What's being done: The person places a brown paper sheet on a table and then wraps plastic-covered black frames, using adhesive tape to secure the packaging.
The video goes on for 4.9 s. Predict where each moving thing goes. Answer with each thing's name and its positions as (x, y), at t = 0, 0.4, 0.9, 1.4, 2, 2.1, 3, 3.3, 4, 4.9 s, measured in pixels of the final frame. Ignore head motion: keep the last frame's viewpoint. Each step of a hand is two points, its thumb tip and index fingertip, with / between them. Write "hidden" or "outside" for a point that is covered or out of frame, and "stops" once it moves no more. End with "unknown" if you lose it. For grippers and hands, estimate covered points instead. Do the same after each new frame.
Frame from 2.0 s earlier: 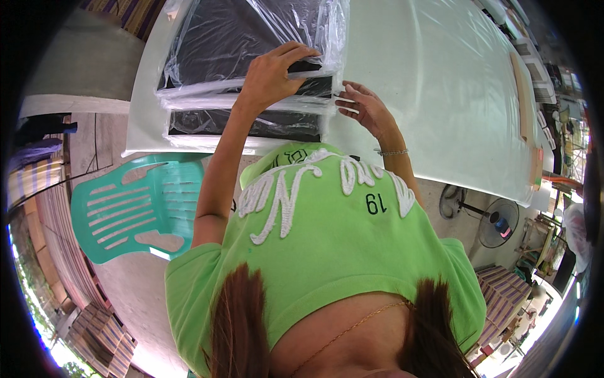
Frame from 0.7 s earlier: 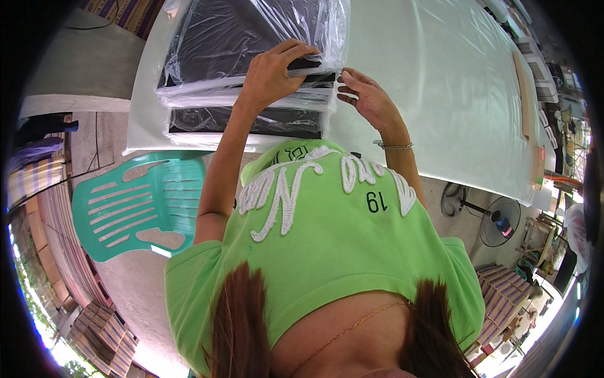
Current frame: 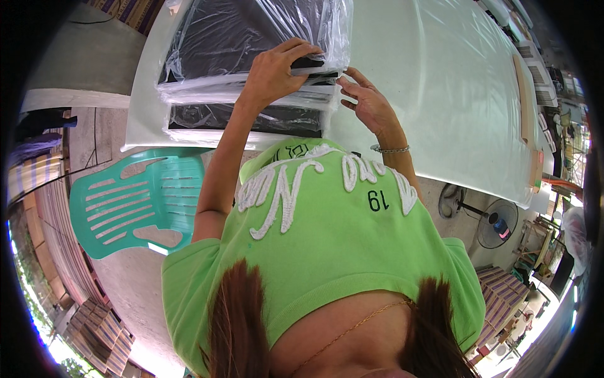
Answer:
plastic-covered black frame: (255, 31) (255, 32) (251, 26) (251, 25) (250, 23) (255, 21) (309, 44) (301, 49) (403, 39) (529, 97)
left hand: (303, 72)/(317, 52) (303, 73)/(319, 52) (302, 69)/(316, 49) (298, 72)/(314, 50) (298, 76)/(314, 57) (300, 79)/(317, 62) (247, 35)/(225, 37) (229, 26)/(217, 35) outside unknown
right hand: (345, 79)/(339, 72) (347, 75)/(338, 69) (353, 42)/(332, 45) (353, 20)/(325, 24) (350, 18)/(330, 21) (346, 14)/(327, 18) (375, 45)/(374, 49) (376, 55)/(378, 53) (494, 124)/(508, 120) (582, 187)/(581, 170)

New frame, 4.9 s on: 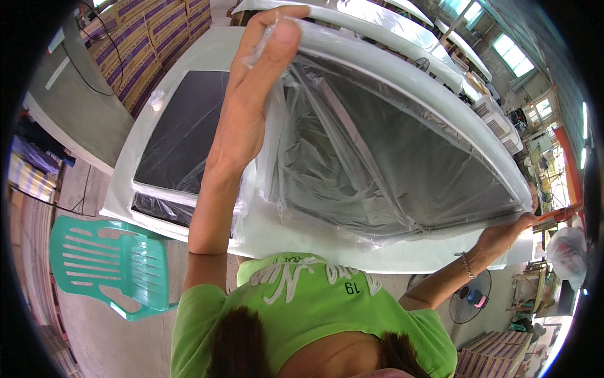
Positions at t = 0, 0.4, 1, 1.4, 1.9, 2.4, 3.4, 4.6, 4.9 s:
plastic-covered black frame: (368, 156) (368, 158) (361, 157) (372, 150) (372, 153) (377, 138) (343, 143) (328, 162) (328, 164)
left hand: (288, 34)/(306, 20) (319, 34)/(330, 8) (273, 88)/(264, 69) (303, 151)/(288, 125) (279, 99)/(271, 69) (291, 168)/(281, 143) (287, 176)/(276, 171) (273, 212)/(275, 188) (269, 209)/(274, 190)
right hand: (529, 211)/(524, 194) (529, 184)/(531, 175) (488, 208)/(488, 195) (445, 217)/(447, 197) (491, 230)/(482, 194) (419, 220)/(419, 209) (382, 201)/(384, 196) (367, 227)/(376, 210) (372, 228)/(375, 213)

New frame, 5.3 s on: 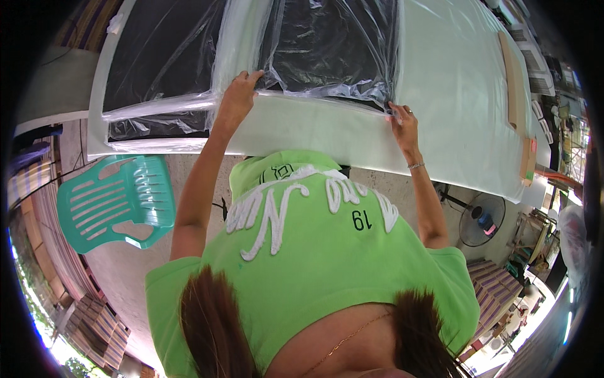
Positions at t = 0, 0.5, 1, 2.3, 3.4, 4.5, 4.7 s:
plastic-covered black frame: (165, 45) (165, 45) (165, 45) (158, 56) (200, 48) (358, 38) (386, 29)
left hand: (254, 92)/(260, 71) (255, 91)/(262, 71) (245, 140)/(252, 113) (181, 127)/(183, 113) (126, 63)/(121, 63) unknown
right hand: (391, 117)/(391, 103) (390, 117)/(391, 102) (276, 100)/(270, 90) (207, 75)/(205, 70) (226, 25)/(240, 10) (535, 223)/(543, 197) (570, 235)/(569, 194)

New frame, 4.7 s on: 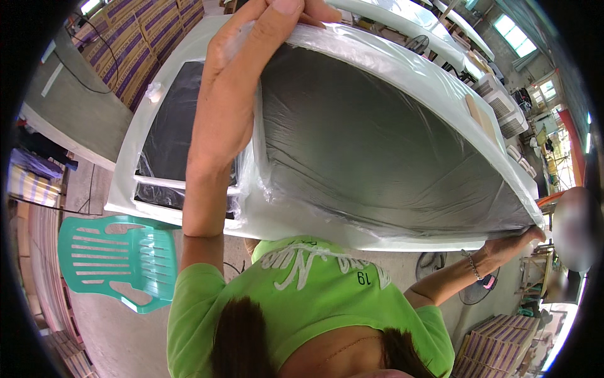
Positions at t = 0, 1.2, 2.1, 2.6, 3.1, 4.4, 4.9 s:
plastic-covered black frame: (363, 142) (359, 167) (334, 145) (341, 120) (355, 108) (337, 140) (335, 138)
left hand: (284, 21)/outside (277, 188)/(264, 174) (296, 183)/(282, 168) (312, 173)/(300, 154) (289, 152)/(276, 142) (274, 193)/(277, 158) (270, 189)/(275, 162)
right hand: (541, 229)/(533, 203) (413, 224)/(410, 225) (368, 229)/(379, 218) (375, 221)/(380, 219) (397, 180)/(403, 174) (376, 206)/(380, 182) (375, 201)/(376, 180)

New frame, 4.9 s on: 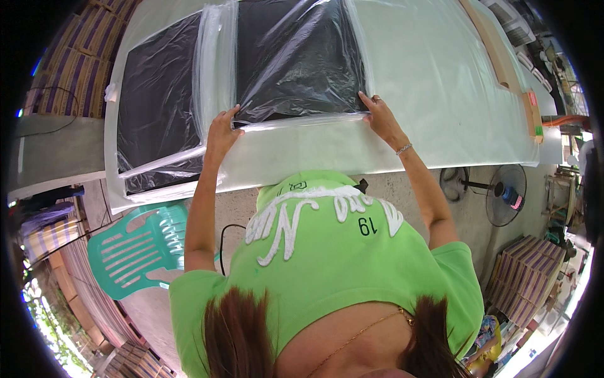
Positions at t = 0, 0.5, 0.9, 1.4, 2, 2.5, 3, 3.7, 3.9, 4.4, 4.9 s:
left hand: (242, 133)/(238, 104) (241, 133)/(239, 106) (244, 106)/(223, 86) (236, 33)/(221, 35) (237, 32)/(226, 40) (240, 17)/(226, 20) (237, 37)/(217, 38) (235, 84)/(226, 83) (235, 87)/(223, 82) (156, 187)/(155, 182) (230, 225)/(233, 227)
right hand: (368, 116)/(362, 92) (369, 118)/(363, 94) (370, 91)/(369, 77) (348, 18)/(347, 22) (346, 21)/(349, 22) (346, 8)/(347, 12) (368, 23)/(366, 26) (363, 68)/(368, 62) (364, 66)/(369, 59) (244, 119)/(236, 111) (212, 142)/(204, 139)

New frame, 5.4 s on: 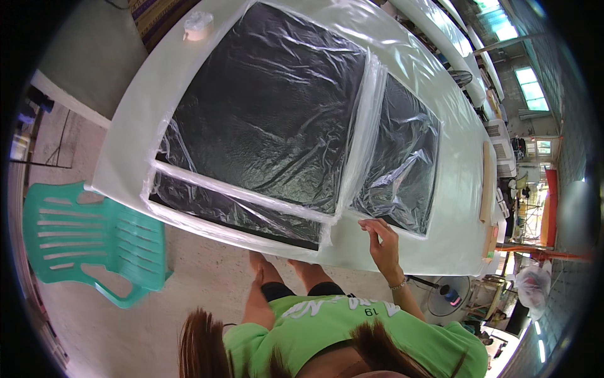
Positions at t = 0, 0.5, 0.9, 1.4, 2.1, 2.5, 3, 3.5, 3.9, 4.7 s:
plastic-covered black frame: (269, 109) (269, 109) (269, 109) (276, 108) (275, 98) (275, 98) (275, 102) (279, 99) (277, 101) (273, 93)
left hand: (245, 253)/(248, 253) (198, 259)/(205, 256) (77, 197)/(80, 187) (179, 121)/(173, 114) (178, 123)/(170, 115) stops
right hand: (371, 228)/(364, 222) (350, 216)/(348, 204) (341, 208)/(334, 197) (345, 202)/(337, 198) (356, 170)/(343, 171) (355, 188)/(339, 182) (354, 189)/(339, 182) (354, 191)/(340, 182) (349, 184)/(337, 179) (350, 124)/(333, 124)

